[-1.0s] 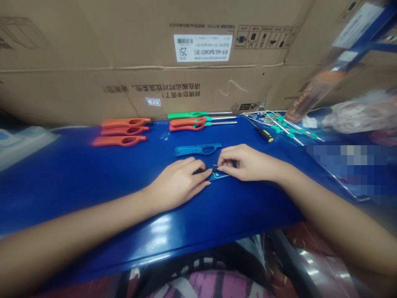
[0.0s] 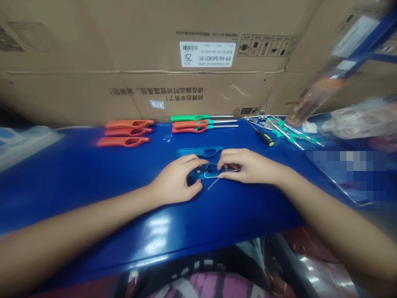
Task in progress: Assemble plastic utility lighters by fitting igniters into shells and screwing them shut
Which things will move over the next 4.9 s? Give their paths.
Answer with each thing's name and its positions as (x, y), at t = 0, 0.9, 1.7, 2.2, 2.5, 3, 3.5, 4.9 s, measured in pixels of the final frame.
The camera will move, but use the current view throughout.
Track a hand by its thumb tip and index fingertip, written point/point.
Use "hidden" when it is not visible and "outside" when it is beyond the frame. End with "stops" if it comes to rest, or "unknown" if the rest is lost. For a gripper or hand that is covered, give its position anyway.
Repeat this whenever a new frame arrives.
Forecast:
metal nozzle tube with green collar: (233, 170) (231, 171) (231, 170) (246, 165) (246, 165) (246, 165) (246, 165) (234, 166)
small green trigger: hidden hidden hidden hidden hidden hidden (234, 148) (212, 170)
left hand: (199, 180)/(210, 164) (205, 175)/(211, 168) (207, 180)/(212, 169) (207, 176)/(212, 163) (207, 171)/(211, 165) (206, 171)/(211, 168) (204, 176)/(211, 168) (200, 182)/(205, 171)
right hand: (222, 177)/(219, 173) (221, 176)/(218, 179) (218, 177)/(221, 179) (240, 135)/(238, 137) (276, 132)/(276, 131) (268, 132)/(271, 131) (230, 147)/(234, 144) (222, 170)/(224, 173)

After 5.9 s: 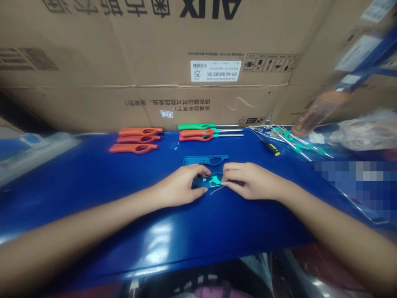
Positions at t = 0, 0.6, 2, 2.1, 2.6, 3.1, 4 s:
left hand: (206, 190)/(212, 177) (214, 182)/(212, 181) (204, 186)/(213, 176) (203, 191)/(215, 178) (198, 190)/(210, 183) (200, 186)/(211, 180) (201, 186)/(214, 183)
right hand: (225, 184)/(225, 188) (221, 188)/(224, 188) (249, 146)/(245, 147) (267, 135)/(263, 132) (280, 139)/(277, 136) (273, 140)/(273, 135) (274, 139)/(272, 137)

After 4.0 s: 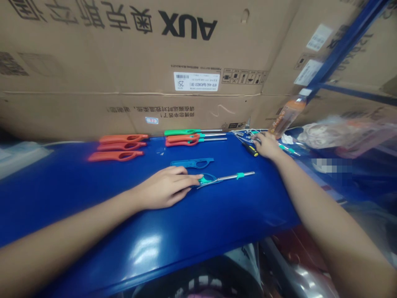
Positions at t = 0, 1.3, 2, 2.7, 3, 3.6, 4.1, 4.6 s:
clear lighter fuel tank: hidden (199, 172) (190, 173) (189, 171) (187, 169) (190, 177) stops
left hand: (188, 189)/(200, 186) (201, 175)/(200, 172) (198, 177)/(196, 174) (194, 173)/(194, 170) (194, 171)/(192, 171) (197, 181)/(195, 178) stops
right hand: (253, 141)/(251, 140) (201, 166)/(200, 167) (200, 171)/(200, 172) (205, 166)/(206, 168) (204, 190)/(202, 190) (201, 182)/(204, 182) stops

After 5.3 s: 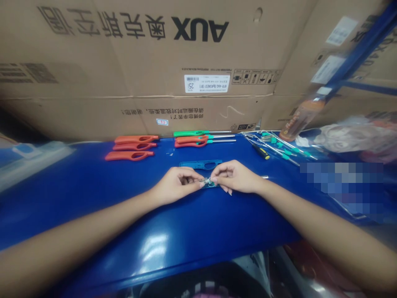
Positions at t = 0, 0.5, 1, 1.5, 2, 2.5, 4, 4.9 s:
clear lighter fuel tank: (201, 180) (201, 182) (202, 178) (203, 179) (203, 178) (203, 180) (202, 180) (191, 182)
left hand: (205, 185)/(207, 182) (206, 185)/(208, 182) (206, 183)/(208, 179) (206, 184)/(208, 181) (206, 183)/(209, 179) (207, 183)/(209, 179) (205, 183)/(210, 177) (195, 185)/(198, 183)
right hand: (208, 182)/(211, 183) (208, 182)/(211, 183) (210, 177)/(212, 178) (209, 179)/(213, 181) (208, 180)/(212, 180) (209, 183)/(213, 181) (211, 180)/(211, 181) (216, 187)/(204, 178)

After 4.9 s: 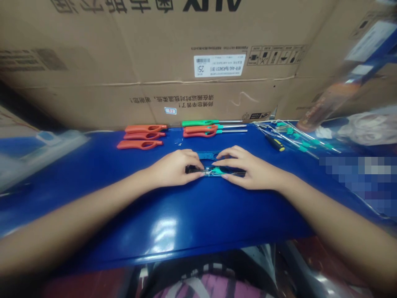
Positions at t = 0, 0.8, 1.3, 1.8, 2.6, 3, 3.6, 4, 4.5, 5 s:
clear lighter fuel tank: (200, 172) (203, 171) (203, 172) (206, 176) (207, 179) (207, 179) (205, 178) stops
left hand: (204, 175)/(207, 173) (202, 175)/(206, 173) (199, 175)/(204, 173) (207, 179)/(209, 178) (210, 182)/(214, 181) (211, 182)/(212, 180) (210, 182)/(212, 176) (216, 179)/(219, 175) (217, 178)/(220, 175) (212, 175)/(218, 172)
right hand: (225, 178)/(213, 168) (224, 191)/(206, 174) (222, 190)/(207, 174) (219, 178)/(217, 176) (224, 177)/(221, 178) (223, 183)/(220, 177) (237, 173)/(234, 171) (237, 176)/(236, 179) (237, 176)/(235, 180) (240, 175)/(236, 178)

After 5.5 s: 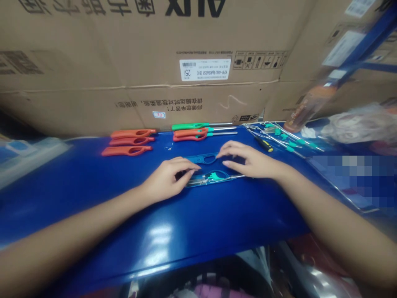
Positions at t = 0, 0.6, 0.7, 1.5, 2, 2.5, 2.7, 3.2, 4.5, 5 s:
blue lighter shell half: (206, 180) (206, 180) (206, 180) (203, 182) (202, 182) (202, 179) (199, 172) (200, 181) (192, 162) (193, 162)
blue lighter shell cover half: (200, 159) (202, 159) (204, 160) (203, 178) (202, 178) (202, 176) (199, 168) (200, 178) (192, 160) (193, 160)
metal nozzle tube with green collar: (239, 176) (239, 176) (239, 176) hidden hidden (260, 166) (254, 152) (260, 164) (231, 152) (232, 155)
small green trigger: (214, 176) (214, 176) (214, 176) (214, 176) (211, 175) hidden hidden hidden hidden (198, 160)
left hand: (193, 171)/(201, 170) (190, 161)/(195, 155) (190, 158)/(193, 153) (198, 187)/(200, 177) (193, 187)/(194, 180) (199, 183)/(198, 179) (201, 175)/(196, 178) (206, 185)/(211, 178) (188, 167)/(191, 160) (183, 163)/(190, 154)
right hand: (226, 165)/(216, 162) (221, 157)/(223, 157) (220, 155)/(222, 156) (221, 183)/(214, 172) (216, 184)/(209, 171) (215, 179)/(212, 177) (215, 177)/(207, 160) (215, 179)/(205, 177) (232, 158)/(228, 143) (232, 159)/(233, 156)

